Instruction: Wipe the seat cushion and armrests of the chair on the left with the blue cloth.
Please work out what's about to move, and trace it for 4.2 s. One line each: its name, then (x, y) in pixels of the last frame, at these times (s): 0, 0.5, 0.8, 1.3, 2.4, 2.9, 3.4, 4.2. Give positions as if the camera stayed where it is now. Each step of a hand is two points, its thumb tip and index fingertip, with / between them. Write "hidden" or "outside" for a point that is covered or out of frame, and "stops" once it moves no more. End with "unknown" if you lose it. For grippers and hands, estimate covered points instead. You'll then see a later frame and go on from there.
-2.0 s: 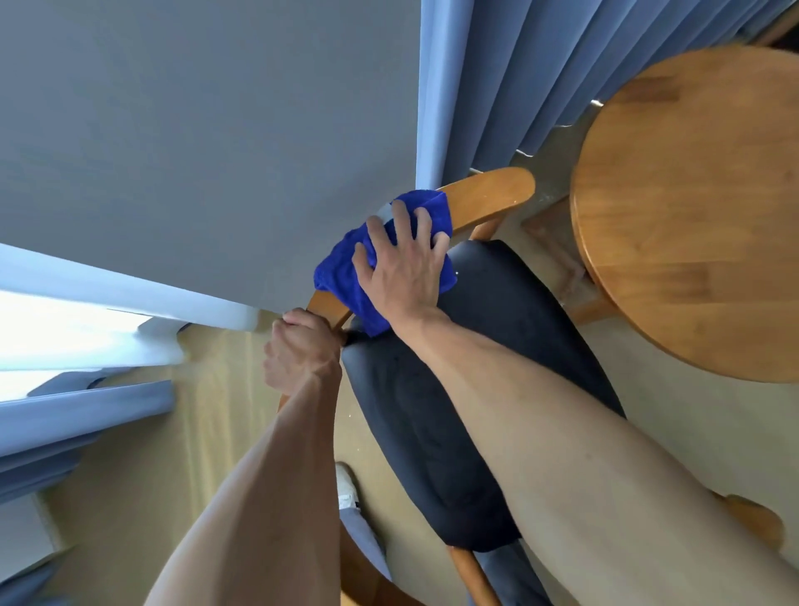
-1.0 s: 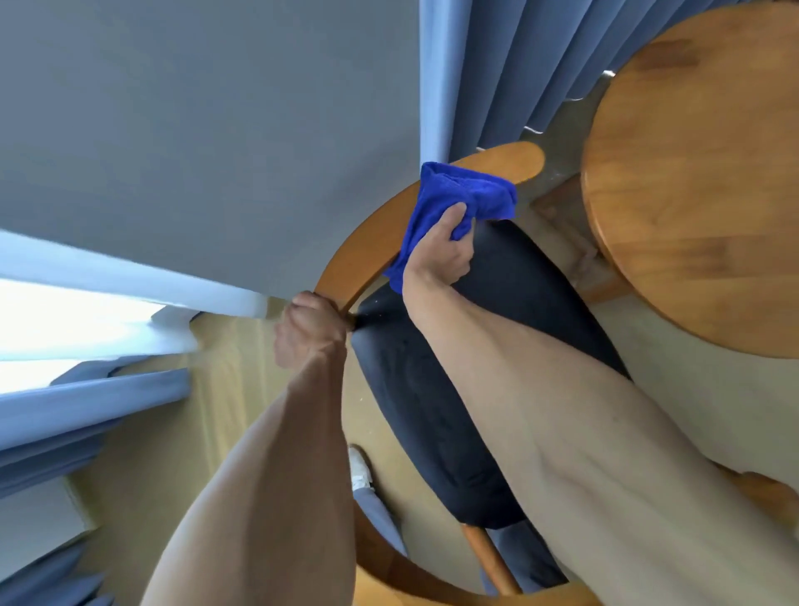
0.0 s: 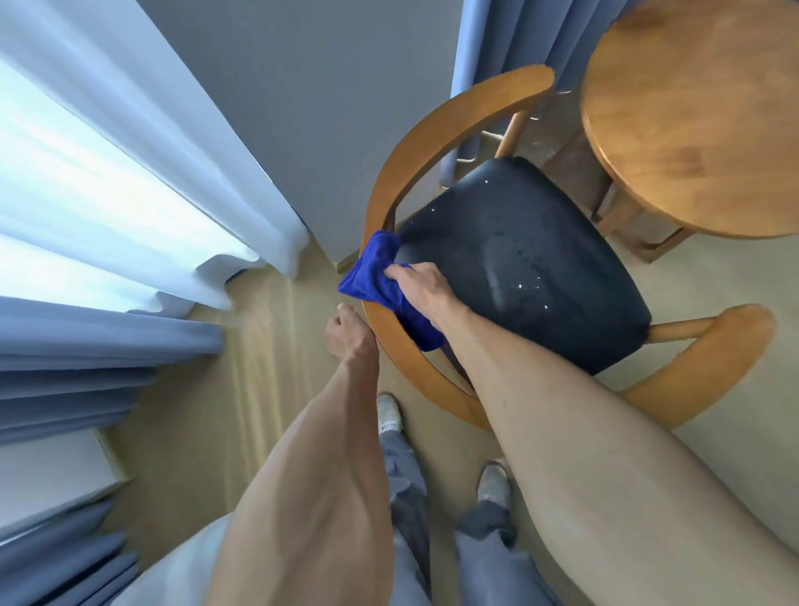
blue cloth: (385, 282) (493, 421) (574, 429) (655, 369) (749, 308) (610, 284) (555, 262) (456, 235)
left hand: (342, 306)/(362, 319) (385, 384)/(402, 392) (392, 376)/(401, 377) (407, 376)/(382, 388) (613, 393)/(591, 392) (576, 319)/(559, 317) (452, 321)/(441, 332) (453, 324)/(432, 332)
right hand: (386, 270)/(393, 285) (489, 405)/(509, 405) (560, 404)/(571, 404) (624, 377)/(623, 374) (749, 283)/(754, 278) (610, 280)/(600, 271) (561, 277)/(549, 245) (407, 242)/(402, 228)

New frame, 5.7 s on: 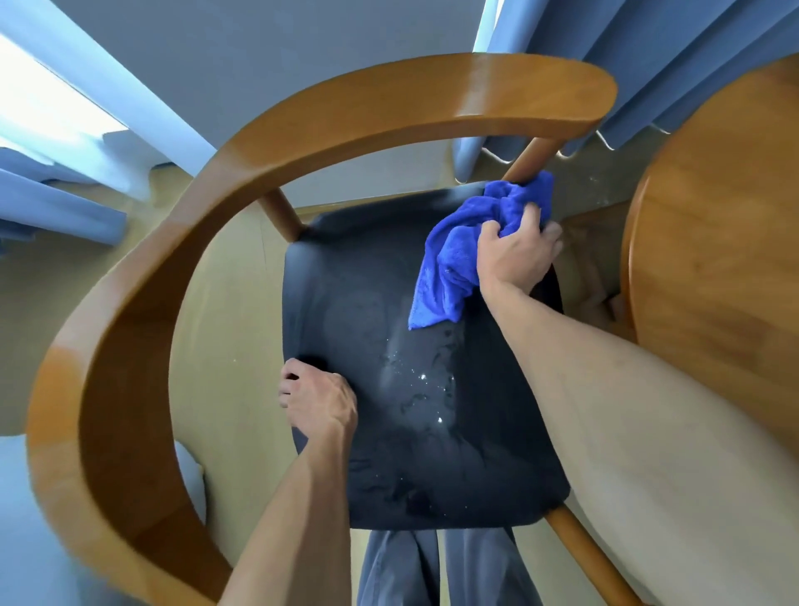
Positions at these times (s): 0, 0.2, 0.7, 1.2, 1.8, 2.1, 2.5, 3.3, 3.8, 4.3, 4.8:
blue cloth: (467, 244) (438, 262) (423, 374) (432, 410) (508, 221) (516, 221) (528, 230) (524, 307) (566, 449) (428, 420) (397, 479)
left hand: (319, 384)/(287, 380) (313, 382)/(287, 379) (318, 393)/(291, 387) (356, 401)/(329, 371) (332, 362)/(293, 351) (329, 365)/(292, 354) (330, 365)/(293, 353) (330, 364)/(294, 352) (333, 365)/(295, 351) (307, 395)/(291, 371) (399, 445)/(341, 419)
right hand: (496, 227)/(525, 210) (458, 272)/(473, 249) (461, 385)/(448, 368) (443, 438)/(450, 403) (547, 235)/(545, 205) (536, 238)/(558, 227) (546, 250)/(581, 236) (516, 340)/(553, 330) (568, 459)/(595, 482) (431, 468)/(443, 431) (512, 402)/(524, 369)

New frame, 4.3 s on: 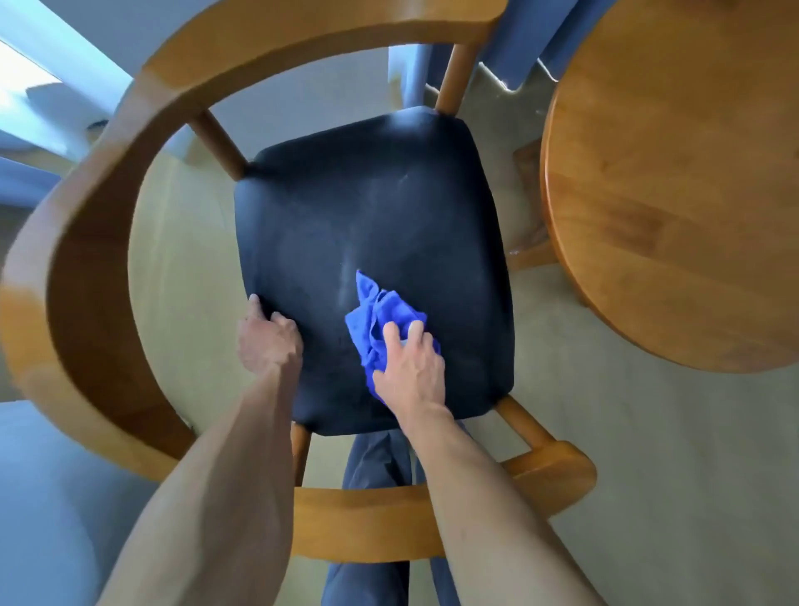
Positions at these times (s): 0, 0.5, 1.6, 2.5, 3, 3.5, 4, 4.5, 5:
blue cloth: (383, 327) (358, 376) (336, 181) (383, 375) (511, 371) (471, 345) (377, 275) (239, 179) (248, 189)
left hand: (272, 316)/(255, 299) (357, 347)/(304, 333) (358, 188)/(329, 159) (396, 389)/(376, 377) (525, 386)/(500, 360) (475, 340)/(459, 338) (377, 274)/(357, 262) (222, 173)/(192, 178) (264, 201)/(218, 170)
right hand: (389, 368)/(397, 335) (455, 302)/(464, 274) (468, 295)/(468, 254) (471, 294)/(467, 258) (507, 256)/(494, 243) (498, 276)/(491, 262) (424, 252)/(424, 217) (417, 244)/(414, 213) (414, 246)/(414, 213)

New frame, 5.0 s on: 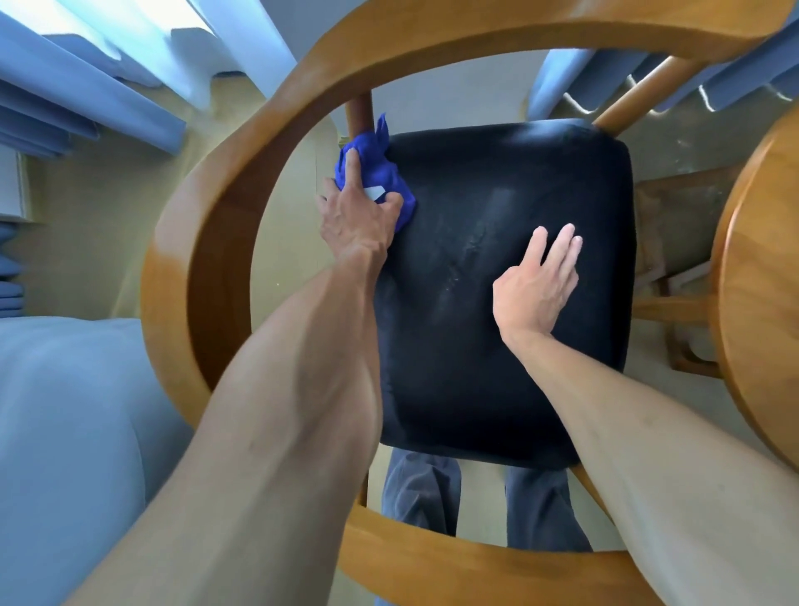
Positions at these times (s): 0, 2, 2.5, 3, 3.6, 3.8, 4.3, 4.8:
blue cloth: (375, 179) (584, 414) (543, 391) (524, 310) (568, 293) (569, 342) (560, 385) (726, 536)
left hand: (389, 195)/(350, 153) (577, 394)/(535, 431) (426, 376)/(394, 370) (391, 345)/(355, 336) (399, 333)/(359, 329) (404, 340)/(361, 330) (449, 387)/(436, 381) (536, 545)/(538, 516)
right hand: (533, 278)/(542, 241) (650, 330)/(641, 308) (561, 385)/(575, 323) (522, 319)/(537, 288) (572, 310)/(590, 281) (573, 364)/(597, 340) (581, 388)/(607, 364) (731, 568)/outside

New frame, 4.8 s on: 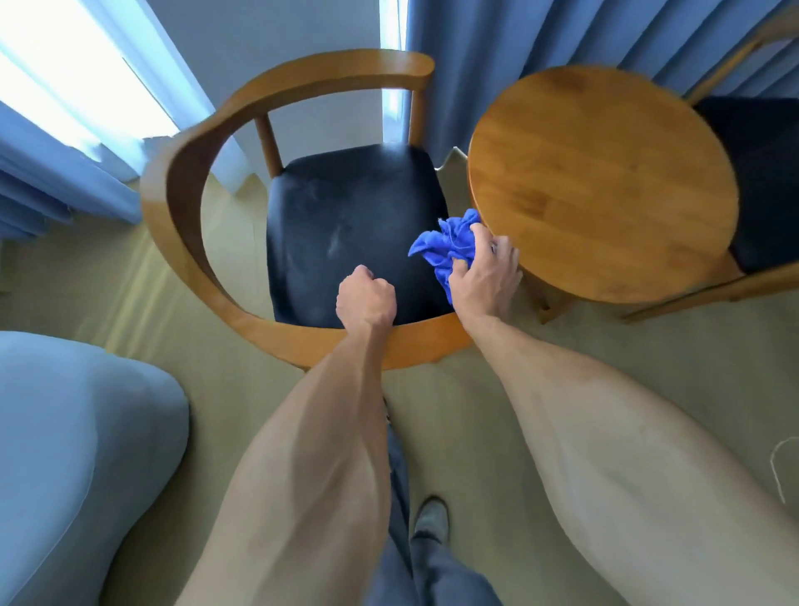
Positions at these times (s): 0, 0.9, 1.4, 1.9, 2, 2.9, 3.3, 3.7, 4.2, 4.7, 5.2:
blue cloth: (449, 247) (435, 370) (343, 385) (263, 363) (238, 350) (151, 221) (161, 168) (193, 106) (243, 65) (323, 44) (384, 38)
left hand: (369, 286)/(374, 283) (356, 420)/(343, 395) (355, 417)/(324, 386) (263, 386)/(242, 365) (239, 373)/(218, 352) (135, 238)/(148, 213) (147, 184)/(162, 172) (166, 109)/(197, 99) (218, 68)/(237, 65) (301, 41)/(317, 44) (362, 29)/(372, 38)
right hand: (460, 267)/(474, 233) (423, 379)/(450, 383) (390, 398)/(377, 413) (380, 330)/(374, 323) (350, 323)/(346, 315) (218, 254)/(213, 260) (231, 224)/(218, 227) (243, 176)/(234, 181) (294, 114)/(285, 115) (346, 95)/(337, 92) (392, 92)/(424, 74)

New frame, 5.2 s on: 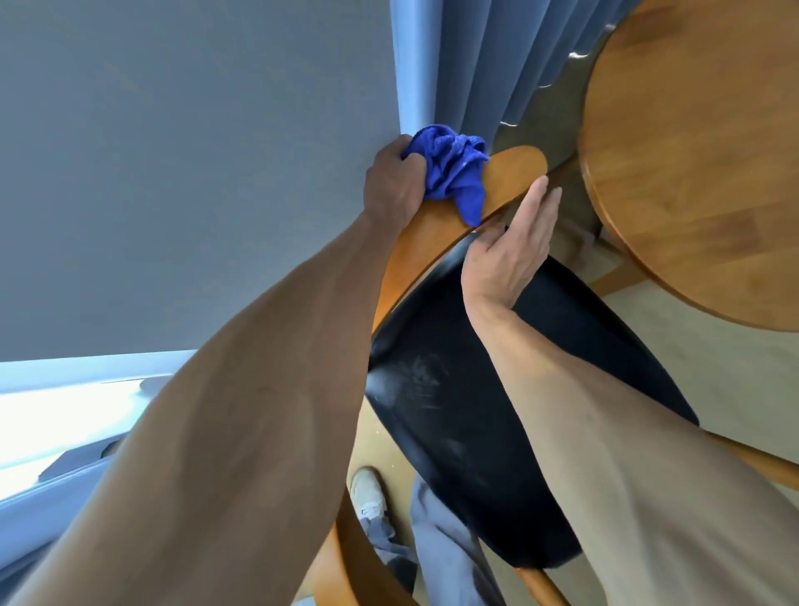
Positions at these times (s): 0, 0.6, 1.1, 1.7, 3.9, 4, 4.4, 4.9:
blue cloth: (449, 165) (417, 174) (310, 313) (298, 517) outside outside outside outside
left hand: (412, 173)/(424, 171) (374, 219)/(391, 212) (291, 353)/(294, 321) (285, 528)/(284, 486) unknown
right hand: (505, 232)/(549, 185) (477, 350)/(491, 335) (421, 317)/(428, 279) (325, 473)/(311, 460) outside outside outside outside

